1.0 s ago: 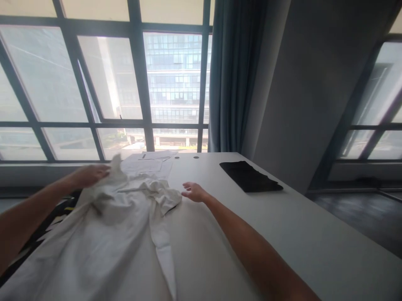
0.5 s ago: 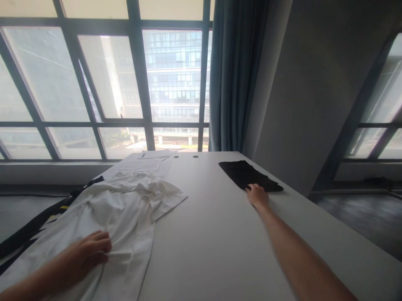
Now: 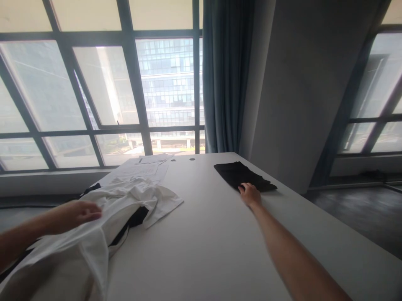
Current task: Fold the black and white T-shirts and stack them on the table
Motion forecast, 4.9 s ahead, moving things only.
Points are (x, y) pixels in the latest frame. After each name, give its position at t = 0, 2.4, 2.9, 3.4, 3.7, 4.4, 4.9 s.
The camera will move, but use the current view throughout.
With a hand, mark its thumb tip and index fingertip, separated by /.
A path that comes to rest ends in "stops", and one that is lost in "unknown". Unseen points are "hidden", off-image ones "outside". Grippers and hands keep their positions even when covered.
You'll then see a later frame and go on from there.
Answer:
black T-shirt with pink lettering: (244, 176) outside outside (167, 296) outside (171, 272) outside
right hand: (240, 187)/(240, 185) (209, 195)/(210, 199) (247, 182)/(237, 183) (227, 200)/(227, 195) (204, 232)/(199, 215) (250, 199)/(250, 194) (215, 240)/(211, 223)

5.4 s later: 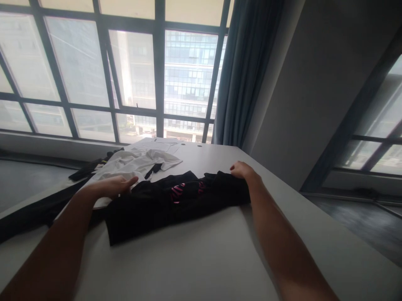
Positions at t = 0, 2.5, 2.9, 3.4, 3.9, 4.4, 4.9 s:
black T-shirt with pink lettering: (180, 201) (124, 154) (145, 144) (193, 168) (210, 188) (211, 191) (216, 193)
right hand: (229, 174)/(229, 174) (177, 147)/(177, 148) (264, 127)/(259, 126) (310, 103)/(309, 101) (239, 167)/(241, 164) (235, 173)/(240, 170) (245, 183)/(252, 185)

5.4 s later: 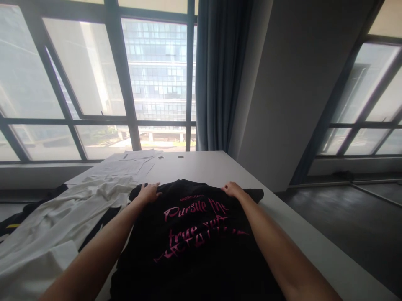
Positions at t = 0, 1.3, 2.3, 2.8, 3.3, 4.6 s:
black T-shirt with pink lettering: (195, 247) (194, 243) (192, 231) stops
left hand: (161, 192)/(160, 182) (143, 181)/(142, 179) (146, 195)/(145, 186) (144, 176)/(139, 179) unknown
right hand: (221, 188)/(223, 190) (234, 169)/(233, 167) (230, 187)/(234, 185) (240, 189)/(241, 187) (245, 194)/(245, 189) (274, 254)/(263, 237)

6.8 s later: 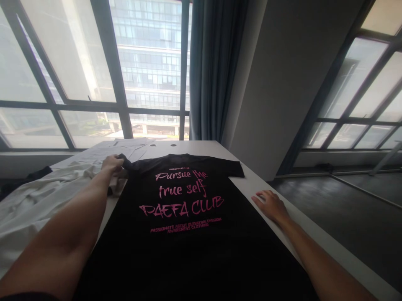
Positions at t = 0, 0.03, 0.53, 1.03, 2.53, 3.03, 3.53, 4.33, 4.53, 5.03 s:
black T-shirt with pink lettering: (187, 224) (187, 224) (197, 223) (193, 225) (195, 221) (189, 221) (184, 221) (183, 222) (182, 221) (180, 220)
right hand: (254, 197)/(256, 195) (254, 197)/(256, 196) (254, 196)/(256, 196) (253, 196)/(256, 195) (223, 168)/(225, 169) (195, 152)/(196, 152) (170, 164)/(175, 165) (171, 171)/(177, 166) (172, 170)/(177, 166) (163, 182)/(167, 175)

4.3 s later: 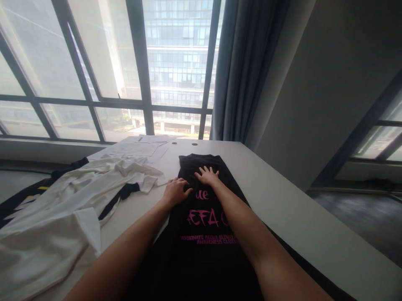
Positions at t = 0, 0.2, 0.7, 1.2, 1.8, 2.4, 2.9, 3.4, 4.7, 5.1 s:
black T-shirt with pink lettering: (207, 230) (206, 228) (205, 228) (203, 214) (205, 206) (211, 207) (213, 213) (214, 213) (208, 209) (210, 208)
left hand: (191, 189)/(189, 185) (187, 187)/(188, 188) (188, 186)/(187, 188) (185, 183)/(185, 182) (187, 189)/(184, 186) (183, 228)/(182, 213) (198, 261)/(202, 253) (202, 237)/(202, 221) (189, 231)/(188, 231) (197, 247)/(197, 220)
right hand: (195, 172)/(200, 167) (196, 171)/(200, 166) (188, 184)/(191, 176) (190, 173)/(190, 168) (207, 182)/(213, 177) (245, 214)/(251, 214) (230, 231)/(220, 211) (211, 227)/(215, 222) (207, 232)/(200, 227) (212, 232)/(212, 208)

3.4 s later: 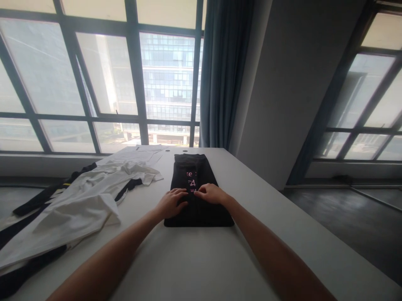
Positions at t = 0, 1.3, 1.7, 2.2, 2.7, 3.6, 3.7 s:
left hand: (188, 203)/(189, 196) (180, 203)/(180, 205) (186, 211)/(186, 198) (188, 220)/(186, 202) unknown
right hand: (194, 196)/(197, 196) (192, 203)/(188, 201) (196, 204)/(197, 192) (208, 191)/(213, 188) (211, 202)/(220, 201) (227, 216)/(230, 213) (222, 206)/(224, 205)

